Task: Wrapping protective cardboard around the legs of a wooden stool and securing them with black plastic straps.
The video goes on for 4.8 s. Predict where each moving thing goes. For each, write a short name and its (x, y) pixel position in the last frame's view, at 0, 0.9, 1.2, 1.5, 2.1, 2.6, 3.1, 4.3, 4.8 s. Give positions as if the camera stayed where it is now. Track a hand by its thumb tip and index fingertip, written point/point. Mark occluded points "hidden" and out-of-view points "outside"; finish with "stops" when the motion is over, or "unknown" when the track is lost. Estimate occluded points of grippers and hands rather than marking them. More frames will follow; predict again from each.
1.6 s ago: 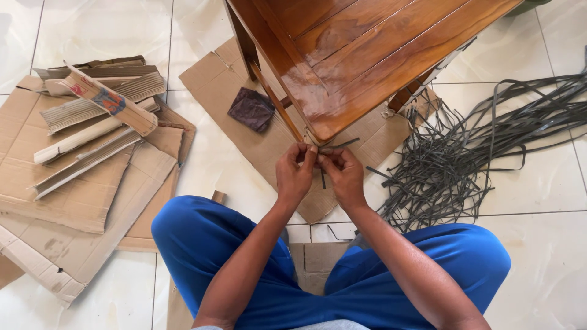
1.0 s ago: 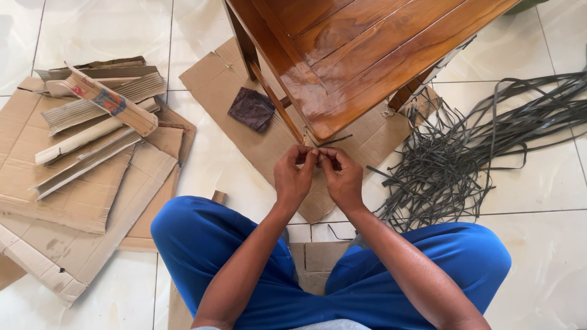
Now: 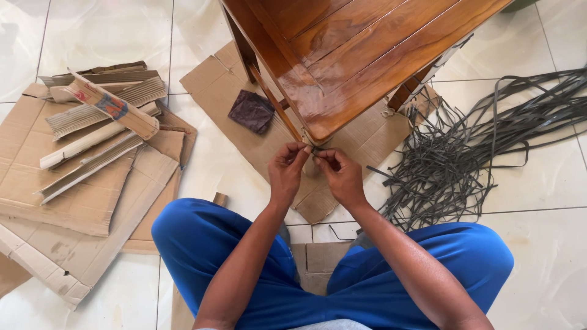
black plastic strap: hidden hidden hidden hidden hidden hidden hidden (413, 202) (344, 188)
left hand: (310, 148)/(308, 147) (313, 143)/(310, 144) (319, 148)/(307, 144) (321, 148)/(309, 147) (320, 160)/(312, 165) (346, 224)/(345, 217) (345, 232)/(344, 226) (339, 231)/(338, 225) (337, 185)/(341, 192)
right hand: (316, 160)/(317, 155) (319, 161)/(319, 159) (321, 163)/(320, 160) (324, 171)/(321, 168) (350, 199)/(348, 196) (380, 214)/(380, 210) (403, 226)/(406, 219) (413, 202)/(412, 199) (348, 198)/(348, 193)

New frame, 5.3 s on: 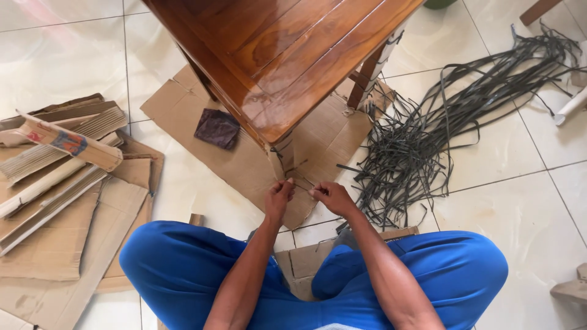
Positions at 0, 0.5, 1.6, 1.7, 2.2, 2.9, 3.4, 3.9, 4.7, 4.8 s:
black plastic strap: (304, 184) (296, 184) (298, 161) (293, 162) (297, 170) (292, 145) (293, 149) (292, 155) (280, 167) (280, 167)
left hand: (291, 181)/(292, 185) (284, 178)/(284, 183) (258, 149)/(258, 149) (261, 144)/(262, 138) (262, 154)/(271, 135) (261, 152)/(261, 153) (257, 152)/(261, 155) (265, 159)/(269, 161) (278, 171)/(279, 174) (280, 171)/(281, 174)
right hand: (312, 194)/(314, 194) (318, 193)/(322, 195) (303, 149)/(304, 152) (292, 142)/(291, 146) (292, 138)/(286, 141) (292, 141)/(295, 146) (297, 146)/(293, 147) (297, 161)/(291, 156) (282, 181)/(279, 183) (280, 184)/(277, 186)

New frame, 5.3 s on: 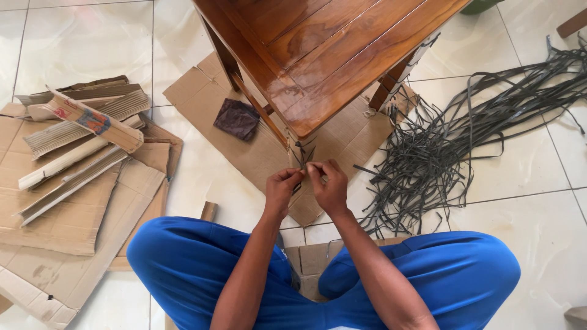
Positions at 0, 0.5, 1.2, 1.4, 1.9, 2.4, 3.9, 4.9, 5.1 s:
left hand: (306, 172)/(303, 173) (303, 180)/(302, 170) (290, 160)/(299, 166) (297, 163)/(300, 165) (298, 169)/(303, 162) (303, 176)/(301, 170) (279, 169)/(285, 166) (299, 185)/(302, 181) (298, 177)/(293, 169)

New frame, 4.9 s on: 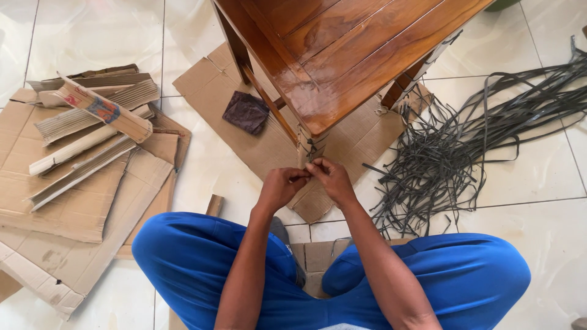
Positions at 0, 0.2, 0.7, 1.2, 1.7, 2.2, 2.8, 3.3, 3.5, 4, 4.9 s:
black plastic strap: (309, 160) (310, 166) (308, 161) (305, 160) (307, 159) (306, 152) (305, 149) (304, 148) (305, 148) stops
left hand: (305, 182)/(309, 178) (305, 173)/(300, 165) (302, 174)/(305, 169) (302, 161)/(302, 164) (307, 155)/(308, 158) (307, 156)/(306, 160) (304, 156)/(304, 156) (307, 165)/(305, 158) (305, 163)/(305, 159) (306, 163)/(304, 163) (305, 162)/(303, 167)
right hand: (307, 168)/(307, 170) (306, 166)/(306, 169) (310, 165)/(308, 162) (312, 164)/(307, 161) (313, 162)/(310, 160) (313, 159)/(312, 156) (312, 162)/(307, 159) (311, 164)/(307, 161) (311, 166)/(307, 162) (314, 161)/(312, 157) (319, 150)/(321, 146)

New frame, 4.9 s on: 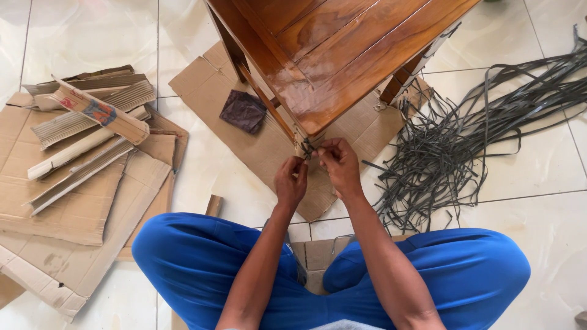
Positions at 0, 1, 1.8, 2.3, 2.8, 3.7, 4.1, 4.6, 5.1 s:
thin black plastic strap: hidden hidden hidden hidden (419, 200) (364, 190) (342, 180) (324, 154) (303, 146)
left hand: (306, 161)/(304, 167) (308, 162)/(303, 162) (330, 181)/(329, 183) (362, 201)/(360, 201) (365, 212)/(363, 211) (364, 184)/(363, 184) (331, 176)/(330, 176) (291, 159)/(290, 157) (299, 146)/(302, 133)
right hand: (319, 150)/(322, 145) (344, 131)/(339, 122) (384, 162)/(382, 162) (400, 200)/(402, 200) (414, 200)/(421, 194) (367, 194)/(364, 189) (349, 185)/(350, 188) (354, 146)/(355, 151) (324, 136)/(324, 138)

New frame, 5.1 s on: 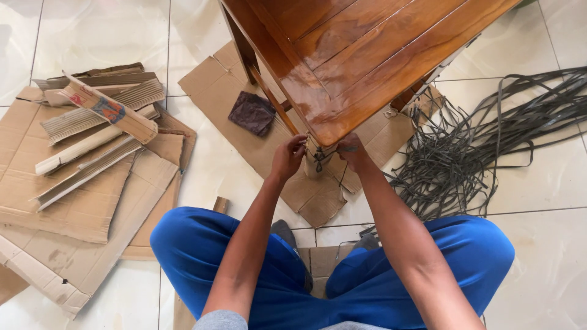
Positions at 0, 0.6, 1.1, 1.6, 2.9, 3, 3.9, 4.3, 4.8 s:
thin black plastic strap: (309, 149) (326, 158) (325, 171) (316, 177) (315, 179) (315, 179) (309, 175) (307, 179) (308, 174)
left hand: (305, 149)/(308, 136) (297, 165)/(300, 165) (307, 173)/(306, 174) (316, 175)/(313, 174) (313, 177)/(309, 178) (315, 179)/(311, 179) (315, 181)/(313, 181) (310, 186)/(309, 176) (307, 181)/(308, 178)
right hand: (330, 139)/(330, 142) (337, 155)/(338, 162) (326, 179)/(324, 181) (319, 183)/(317, 183) (313, 190)/(313, 193) (314, 190)/(310, 194) (309, 178)/(313, 176) (310, 180)/(313, 179) (314, 184)/(310, 177)

